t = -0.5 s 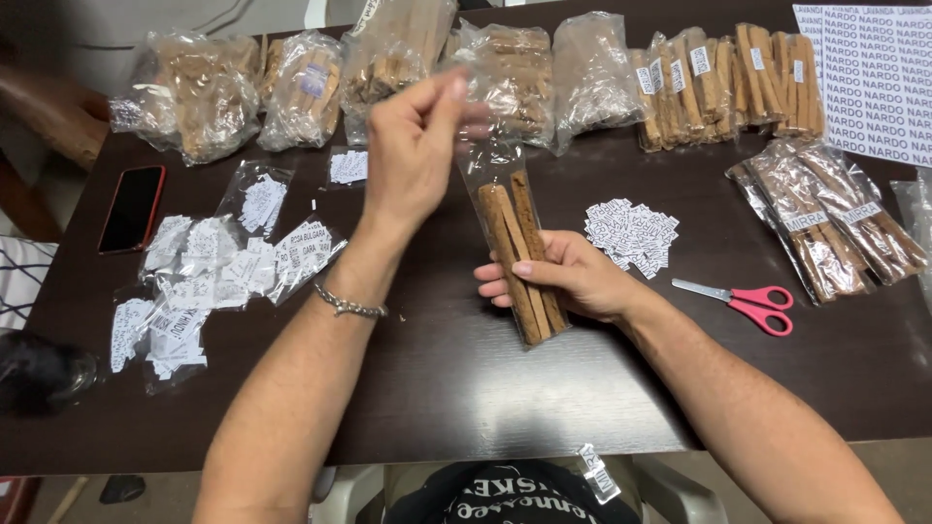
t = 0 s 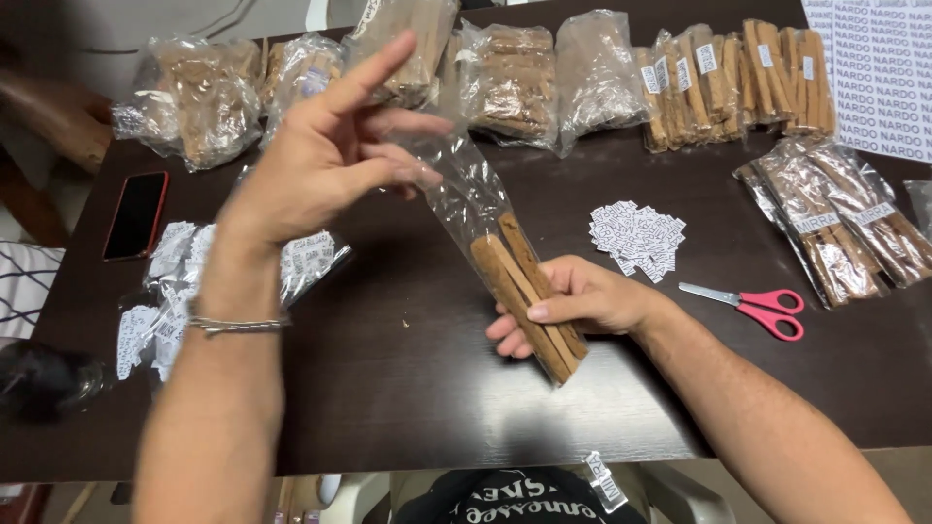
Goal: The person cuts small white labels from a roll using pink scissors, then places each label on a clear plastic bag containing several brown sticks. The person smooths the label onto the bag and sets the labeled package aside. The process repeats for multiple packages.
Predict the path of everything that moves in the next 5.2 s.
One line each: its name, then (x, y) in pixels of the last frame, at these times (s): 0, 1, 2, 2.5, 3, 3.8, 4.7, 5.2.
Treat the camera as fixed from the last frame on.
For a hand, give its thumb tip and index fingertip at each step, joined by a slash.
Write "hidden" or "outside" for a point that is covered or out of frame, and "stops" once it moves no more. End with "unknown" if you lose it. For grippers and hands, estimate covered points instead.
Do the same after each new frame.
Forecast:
clear plastic bag of brown sticks: (527, 298) (517, 301) (503, 281) (504, 274) (534, 278) (540, 269) (536, 283) (539, 285)
white MIRRA label: (606, 482) (606, 482) (606, 482) (606, 482) (606, 482) (598, 480) (545, 314) (540, 305)
left hand: (420, 180)/(411, 38) (426, 161)/(418, 162) (522, 284)/(528, 273) (531, 325)/(525, 274) (550, 352)/(549, 310) (607, 503)/outside (533, 304)/(522, 299) (515, 293)/(525, 265)
right hand: (532, 317)/(499, 314) (517, 321)/(490, 318) (500, 283)/(488, 275) (514, 280)/(477, 248) (516, 249)/(494, 247) (528, 240)/(507, 230) (513, 250)/(496, 245) (518, 244)/(508, 253)

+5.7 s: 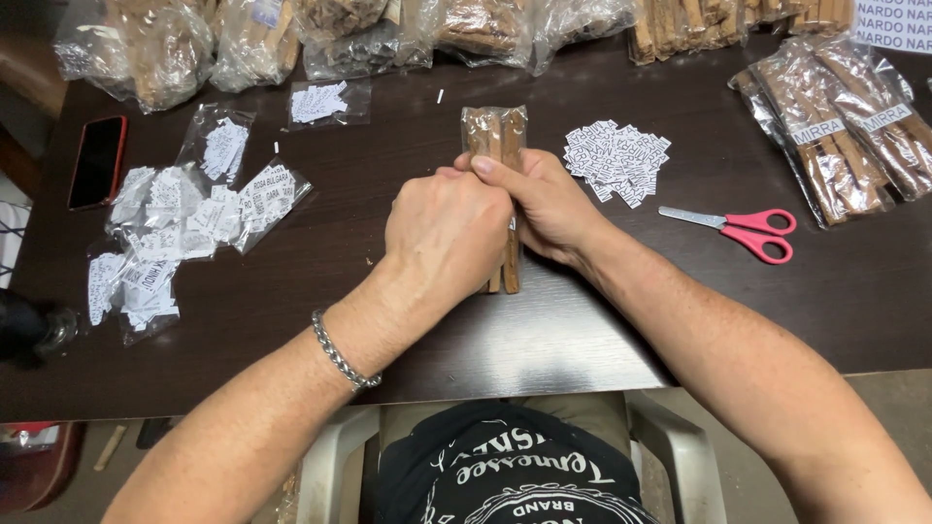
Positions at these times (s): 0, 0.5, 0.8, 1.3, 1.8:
left hand: (487, 205)/(478, 184) (461, 226)/(460, 216) (527, 218)/(507, 238) (527, 228)/(517, 228) (495, 217)/(494, 219)

